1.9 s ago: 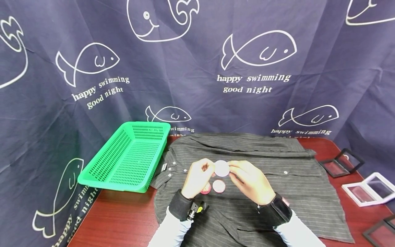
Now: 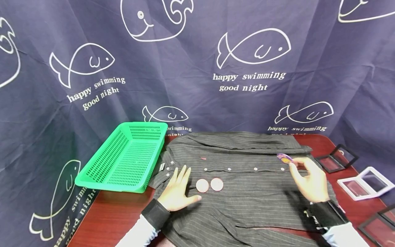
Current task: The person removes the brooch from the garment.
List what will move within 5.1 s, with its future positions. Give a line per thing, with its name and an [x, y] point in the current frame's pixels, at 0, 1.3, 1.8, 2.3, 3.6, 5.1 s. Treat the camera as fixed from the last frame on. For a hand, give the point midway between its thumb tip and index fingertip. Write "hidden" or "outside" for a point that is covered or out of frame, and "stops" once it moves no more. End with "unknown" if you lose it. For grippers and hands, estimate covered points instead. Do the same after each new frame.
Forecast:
purple round brooch: [285, 158] hidden hidden [329, 161] stops

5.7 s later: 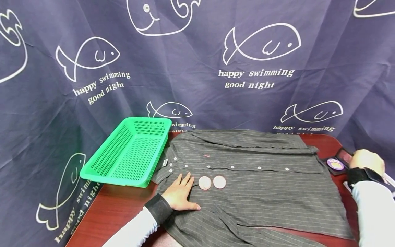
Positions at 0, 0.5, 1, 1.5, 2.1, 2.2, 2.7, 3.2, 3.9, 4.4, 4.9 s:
black hinged display case: [339, 162] [337, 162] [331, 161] [330, 161] [329, 161] [330, 161] [333, 163] [337, 164] stops
right hand: [366, 161] [348, 163] [341, 167] [338, 166] [338, 169] [337, 169] [317, 151] [275, 151] [229, 164] [214, 175] [213, 183]

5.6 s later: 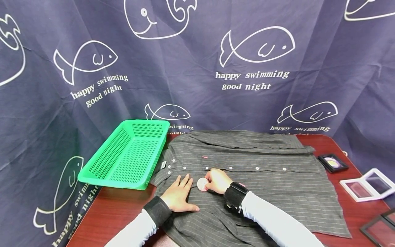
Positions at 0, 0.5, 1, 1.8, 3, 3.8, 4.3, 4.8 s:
left hand: [198, 195] [199, 194] [199, 188] [202, 177] [206, 186] [205, 188] stops

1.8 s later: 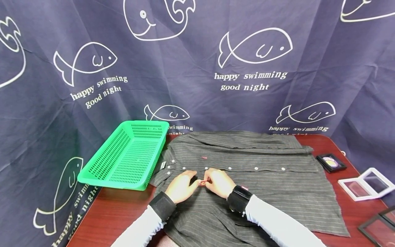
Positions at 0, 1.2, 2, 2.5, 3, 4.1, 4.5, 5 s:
red round brooch: [203, 183] [202, 186] [201, 189] [201, 191] stops
left hand: [201, 177] [205, 186] [205, 188] stops
right hand: [209, 184] [212, 188] [209, 190] [210, 192] [211, 193] [209, 197] stops

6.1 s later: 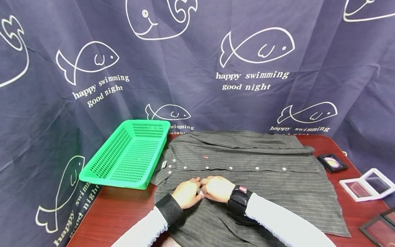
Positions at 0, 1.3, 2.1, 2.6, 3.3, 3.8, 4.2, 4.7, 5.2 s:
red round brooch: [201, 191] [200, 191] [201, 189] [201, 185] stops
left hand: [205, 190] [206, 190] [206, 188] [202, 185] [203, 186] [203, 185] [203, 184] [204, 180] [204, 185]
right hand: [207, 194] [210, 194] [211, 192] [209, 188] [210, 186] [212, 186] stops

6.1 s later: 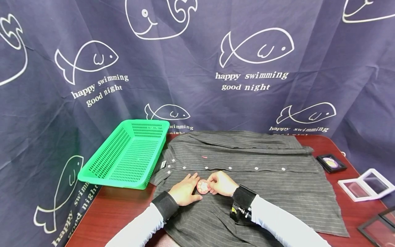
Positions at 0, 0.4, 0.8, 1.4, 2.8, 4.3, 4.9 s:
red round brooch: [203, 187] [205, 185] [210, 180] [215, 168] [231, 162] [229, 162] [225, 164]
left hand: [204, 189] [204, 189] [204, 189] [204, 189] [204, 188] [224, 165] [223, 167]
right hand: [212, 187] [214, 186] [218, 181] [224, 169] [240, 164] [237, 164] [234, 166]

